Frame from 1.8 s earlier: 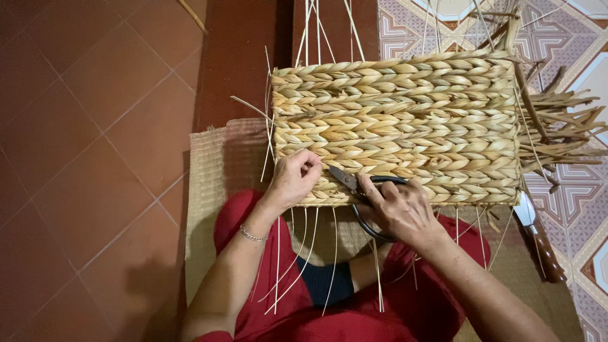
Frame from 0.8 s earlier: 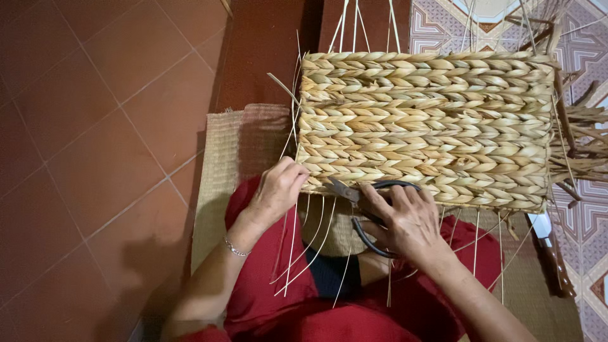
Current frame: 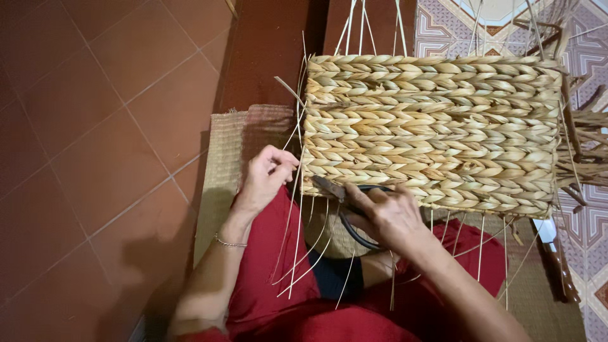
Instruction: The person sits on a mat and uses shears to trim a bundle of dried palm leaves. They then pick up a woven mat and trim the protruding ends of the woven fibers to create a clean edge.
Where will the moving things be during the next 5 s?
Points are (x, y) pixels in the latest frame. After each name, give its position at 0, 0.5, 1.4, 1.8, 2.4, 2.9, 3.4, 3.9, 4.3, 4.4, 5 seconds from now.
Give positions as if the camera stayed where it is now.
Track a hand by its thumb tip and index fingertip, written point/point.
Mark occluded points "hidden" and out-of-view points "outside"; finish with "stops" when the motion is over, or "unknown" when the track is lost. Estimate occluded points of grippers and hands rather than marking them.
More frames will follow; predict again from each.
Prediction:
black-handled metal shears: (350, 202) (406, 191) (396, 138) (389, 142) (420, 143) (426, 133) (402, 117) (419, 145) (479, 177) (494, 181) (488, 169)
rectangular woven fiber mat: (431, 134) (441, 147) (435, 139) (435, 141) (437, 147) (431, 152) (433, 151) (442, 154) (427, 146) stops
left hand: (292, 165)/(291, 164) (319, 151)/(324, 143) (343, 104)/(342, 106) (345, 104)/(344, 107) (342, 103)/(349, 88) (370, 93)/(370, 98) (371, 83)/(367, 89) (361, 75)/(359, 77) (403, 99)/(401, 106) (426, 115)/(424, 120) (455, 115)/(452, 116)
right hand: (349, 217)/(345, 181) (402, 206)/(408, 170) (390, 155)/(401, 118) (382, 153)/(392, 120) (413, 159)/(427, 122) (418, 150)/(435, 113) (393, 132)/(406, 95) (411, 159)/(425, 126) (466, 192)/(486, 159) (484, 194)/(505, 161) (476, 186)/(495, 148)

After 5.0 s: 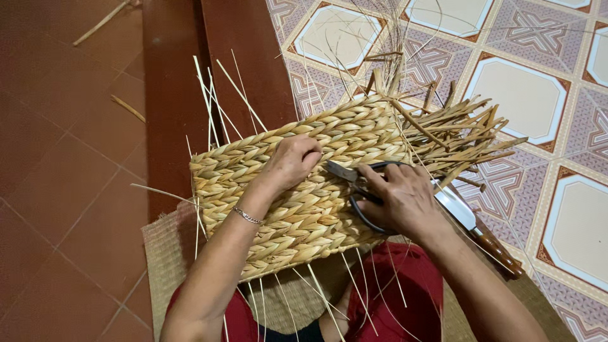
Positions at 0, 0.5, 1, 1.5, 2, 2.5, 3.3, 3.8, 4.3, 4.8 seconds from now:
black-handled metal shears: (363, 186) (350, 188) (343, 191) (440, 212) (390, 243) (370, 236) (366, 240) (427, 234) (412, 244) (387, 237)
left hand: (318, 152)/(318, 153) (312, 154)/(312, 155) (306, 157)/(307, 159) (316, 287)/(319, 280) (323, 220)/(322, 215) (321, 215)/(321, 212) (322, 210)/(321, 214) (356, 220)/(359, 210) (355, 211)/(354, 209) (347, 211)/(345, 206)
right hand: (360, 204)/(360, 167) (343, 201)/(344, 168) (340, 204)/(342, 173) (426, 219)/(432, 187) (390, 266)/(386, 219) (366, 253)/(367, 215) (364, 256)/(363, 221) (422, 251)/(430, 215) (413, 267)/(411, 221) (381, 256)/(383, 215)

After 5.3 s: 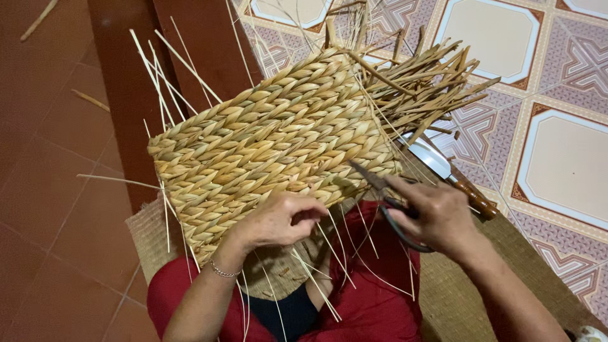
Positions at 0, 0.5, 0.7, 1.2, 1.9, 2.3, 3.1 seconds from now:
black-handled metal shears: (389, 197) (380, 196) (378, 197) (365, 197) (356, 198) (353, 196) (359, 198)
left hand: (305, 222)/(320, 218) (316, 169)/(314, 168) (310, 168)/(311, 164) (312, 175)/(306, 174) (313, 240)/(310, 200) (294, 221)/(316, 198) (300, 223)/(316, 201)
right hand: (389, 211)/(387, 178) (379, 214)/(379, 177) (379, 215)/(377, 178) (361, 212)/(352, 181) (361, 198)/(350, 175) (352, 203)/(358, 186) (353, 201)/(344, 179)

